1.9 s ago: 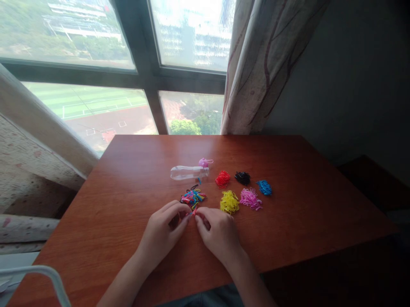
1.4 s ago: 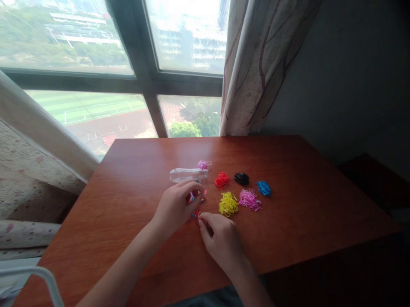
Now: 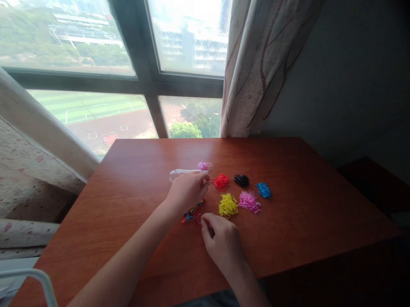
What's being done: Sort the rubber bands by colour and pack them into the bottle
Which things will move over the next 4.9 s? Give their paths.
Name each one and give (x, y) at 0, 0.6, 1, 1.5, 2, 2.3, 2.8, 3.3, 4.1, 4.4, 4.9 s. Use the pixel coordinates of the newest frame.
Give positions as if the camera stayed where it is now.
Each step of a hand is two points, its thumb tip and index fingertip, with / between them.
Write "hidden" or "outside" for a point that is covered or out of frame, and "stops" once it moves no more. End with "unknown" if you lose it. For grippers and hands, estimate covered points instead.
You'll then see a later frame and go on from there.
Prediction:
pink rubber band: (201, 217) (201, 216) (201, 216) (201, 216) (252, 206) (254, 205) hidden hidden hidden hidden hidden
red rubber band: (184, 221) (184, 221) (184, 221) (184, 221) (184, 221) (184, 221) (184, 221) (184, 220) (181, 221) (174, 218) (216, 184)
left hand: (206, 182)/(206, 186) (211, 189)/(209, 190) (203, 196)/(207, 189) (179, 227)/(185, 222) (180, 227)/(187, 223) (181, 226)/(187, 224) (179, 222)/(183, 220) (182, 223)/(182, 223) (178, 225)/(179, 227) (168, 224)/(168, 227) (212, 184)/(211, 187)
right hand: (207, 221)/(201, 224) (207, 222)/(201, 224) (206, 227)/(199, 223) (207, 222)/(201, 225) (256, 209)/(253, 207) (258, 206)/(255, 205) (231, 216)/(226, 216) (211, 225)/(206, 226) stops

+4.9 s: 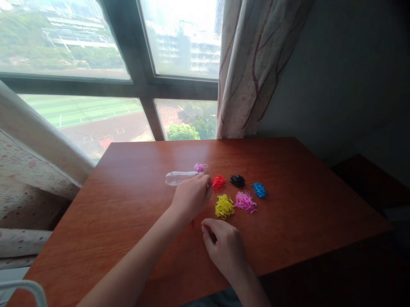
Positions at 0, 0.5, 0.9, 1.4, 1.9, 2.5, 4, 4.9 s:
blue rubber band: hidden hidden (189, 218) (189, 218) (189, 218) (190, 219) (263, 192) hidden
left hand: (209, 185)/(208, 188) (210, 183)/(209, 185) (187, 212)/(187, 215) (181, 224)/(182, 225) stops
right hand: (207, 227)/(200, 229) (207, 228)/(200, 229) (206, 228)/(201, 231) (197, 230)/(194, 231) (200, 228)/(197, 234) (199, 230)/(195, 232) (266, 193)/(266, 195) (254, 196)/(251, 197)

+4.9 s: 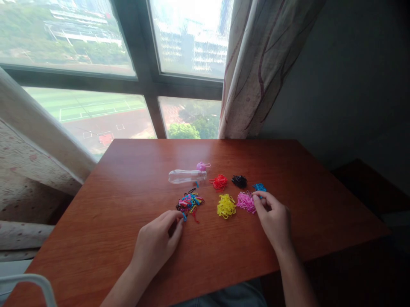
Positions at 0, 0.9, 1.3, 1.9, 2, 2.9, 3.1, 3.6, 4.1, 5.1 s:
red rubber band: (196, 219) (196, 219) (197, 220) (202, 201) (209, 195) hidden hidden hidden hidden hidden
blue rubber band: (184, 217) (184, 217) (184, 217) (184, 217) (184, 217) (184, 217) (184, 217) (184, 216) (192, 217) (231, 206)
left hand: (180, 221)/(182, 220) (188, 223)/(188, 225) (193, 221)/(191, 225) (197, 204)/(196, 207) (203, 195)/(201, 199) (197, 189)/(198, 189) (186, 204)/(185, 204) (178, 216)/(180, 215) (185, 222)/(186, 221) (182, 219)/(183, 218)
right hand: (256, 197)/(253, 197) (208, 224)/(201, 224) (208, 224)/(201, 225) (208, 225)/(201, 227) (208, 225)/(201, 227) (207, 226)/(200, 227) (203, 228)/(198, 230) (190, 222)/(187, 223) (200, 221)/(195, 223) (232, 210)/(228, 210)

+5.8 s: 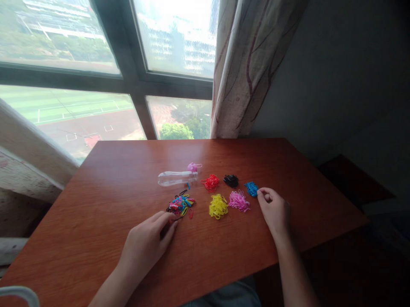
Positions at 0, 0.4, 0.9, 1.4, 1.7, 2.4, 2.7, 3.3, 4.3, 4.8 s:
black rubber band: (179, 218) (179, 219) (209, 200) (227, 174) (227, 175) hidden hidden hidden hidden hidden
left hand: (174, 223)/(175, 223) (175, 224)/(175, 224) (202, 200)/(203, 203) (224, 172)/(221, 174) (221, 174)/(221, 176) (216, 178)/(216, 178) (189, 203)/(189, 205) (177, 222)/(178, 221) stops
right hand: (259, 191)/(259, 193) (260, 192)/(259, 192) (213, 228)/(207, 227) (214, 228)/(207, 227) (214, 228)/(207, 227) (213, 229)/(206, 228) (210, 228)/(203, 229) (198, 224)/(193, 222) (191, 217)/(189, 220) (196, 220)/(191, 223)

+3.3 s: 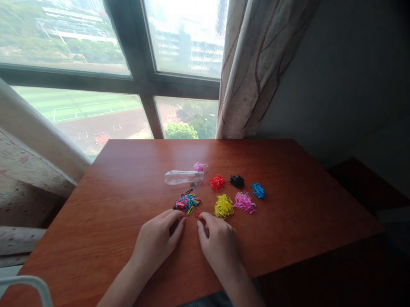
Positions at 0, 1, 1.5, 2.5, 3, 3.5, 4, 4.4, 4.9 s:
red rubber band: (196, 214) (196, 214) (196, 214) (196, 214) (196, 214) (197, 219) (196, 216) (208, 196) (217, 178)
yellow rubber band: (190, 211) (191, 212) (195, 217) (226, 210) (226, 211) hidden hidden hidden hidden
left hand: (183, 220)/(184, 219) (182, 221)/(184, 221) (183, 219)/(184, 220) (183, 220)/(184, 220) (183, 220)/(184, 220) (195, 222)/(193, 223) (192, 220)/(192, 224) (203, 197)/(202, 201) (213, 179)/(213, 182)
right hand: (203, 223)/(198, 221) (196, 216)/(194, 218) (202, 219)/(197, 222) (230, 214)/(228, 214) (228, 215)/(225, 215) (206, 228)/(202, 230) stops

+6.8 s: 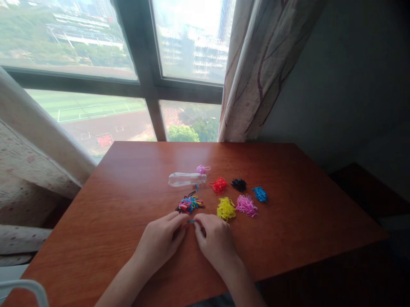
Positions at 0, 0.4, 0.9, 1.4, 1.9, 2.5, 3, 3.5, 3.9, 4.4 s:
blue rubber band: (192, 222) (192, 221) (194, 219) (213, 215) (271, 193) hidden hidden hidden hidden hidden
yellow rubber band: (190, 222) (190, 221) (192, 218) (190, 217) (190, 217) (190, 218) (191, 219) (215, 212) (222, 206) hidden
left hand: (182, 225)/(191, 221) (183, 225)/(188, 222) (188, 227)/(193, 227) (184, 222)/(188, 219) (185, 223)/(188, 222) (185, 223)/(188, 222) (185, 223)/(188, 222) (208, 211)/(208, 214) (220, 207)/(219, 209) (186, 201)/(186, 199)
right hand: (200, 224)/(195, 226) (200, 224)/(196, 226) (200, 224)/(195, 224) (217, 219)/(213, 220) (273, 195)/(272, 197) (273, 195)/(270, 196) (205, 234)/(199, 236) (205, 238)/(202, 244) (205, 238)/(202, 244) (205, 238)/(199, 242)

